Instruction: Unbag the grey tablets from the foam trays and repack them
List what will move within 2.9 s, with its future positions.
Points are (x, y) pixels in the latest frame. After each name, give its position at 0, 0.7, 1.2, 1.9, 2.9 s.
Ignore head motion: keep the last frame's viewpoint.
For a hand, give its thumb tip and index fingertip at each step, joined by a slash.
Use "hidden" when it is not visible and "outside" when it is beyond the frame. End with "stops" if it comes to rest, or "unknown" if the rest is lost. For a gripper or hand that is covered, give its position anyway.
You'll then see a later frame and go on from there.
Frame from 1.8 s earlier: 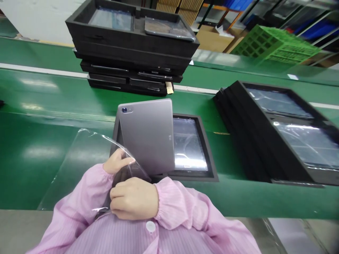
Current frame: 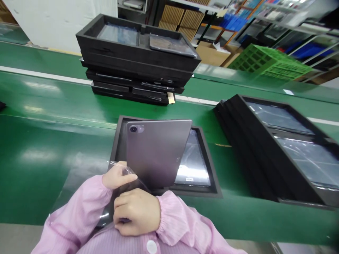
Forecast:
clear plastic bag: (90, 192) (88, 200) (86, 202) (91, 198) (91, 193)
left hand: (137, 176)/(138, 176) (137, 177)/(136, 181) (138, 176)/(133, 182) (138, 173)/(141, 173) (136, 171)/(140, 172)
right hand: (115, 228)/(117, 225) (117, 219)/(119, 220) (117, 221)/(120, 220) (118, 220)/(120, 218) (118, 217)/(122, 217)

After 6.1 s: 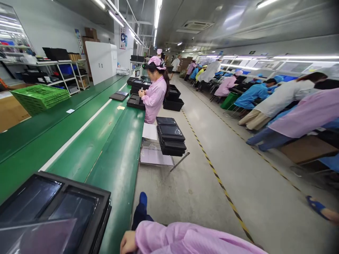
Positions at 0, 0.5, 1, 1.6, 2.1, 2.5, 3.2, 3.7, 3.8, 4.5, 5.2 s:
grey tablet: hidden (144, 97) (145, 82) (146, 82) (151, 80) (154, 80) (156, 78) (154, 82) stops
clear plastic bag: hidden (136, 104) (142, 91) (145, 89) (149, 86) stops
right hand: outside/(122, 249) (155, 152)/(157, 155) (142, 101)/(141, 98) (142, 101)/(142, 101) (142, 101)/(142, 95) (141, 99)/(141, 92) (146, 100)/(147, 95) (148, 125)/(147, 121) (146, 129)/(144, 125) (142, 128)/(142, 125) (141, 128)/(142, 126)

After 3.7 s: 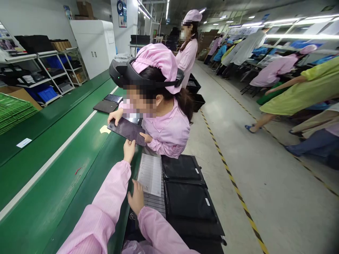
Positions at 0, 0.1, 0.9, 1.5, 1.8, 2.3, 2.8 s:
grey tablet: (128, 131) (128, 131) (128, 123) (128, 123) (128, 123) (128, 134) (76, 193)
clear plastic bag: (130, 132) (131, 133) (129, 127) (129, 127) (129, 127) (127, 133) (94, 166)
left hand: (135, 140)/(135, 137) (132, 145)/(131, 141) (87, 210)/(79, 208) (87, 210)/(79, 209) (98, 199)/(92, 195) (125, 132)/(122, 132) (106, 152)/(103, 151)
right hand: (132, 192)/(132, 180) (127, 202)/(125, 186) (125, 183)/(128, 173) (125, 183)/(128, 173) (125, 183)/(128, 174) (136, 219)/(133, 210) (151, 229)/(149, 222)

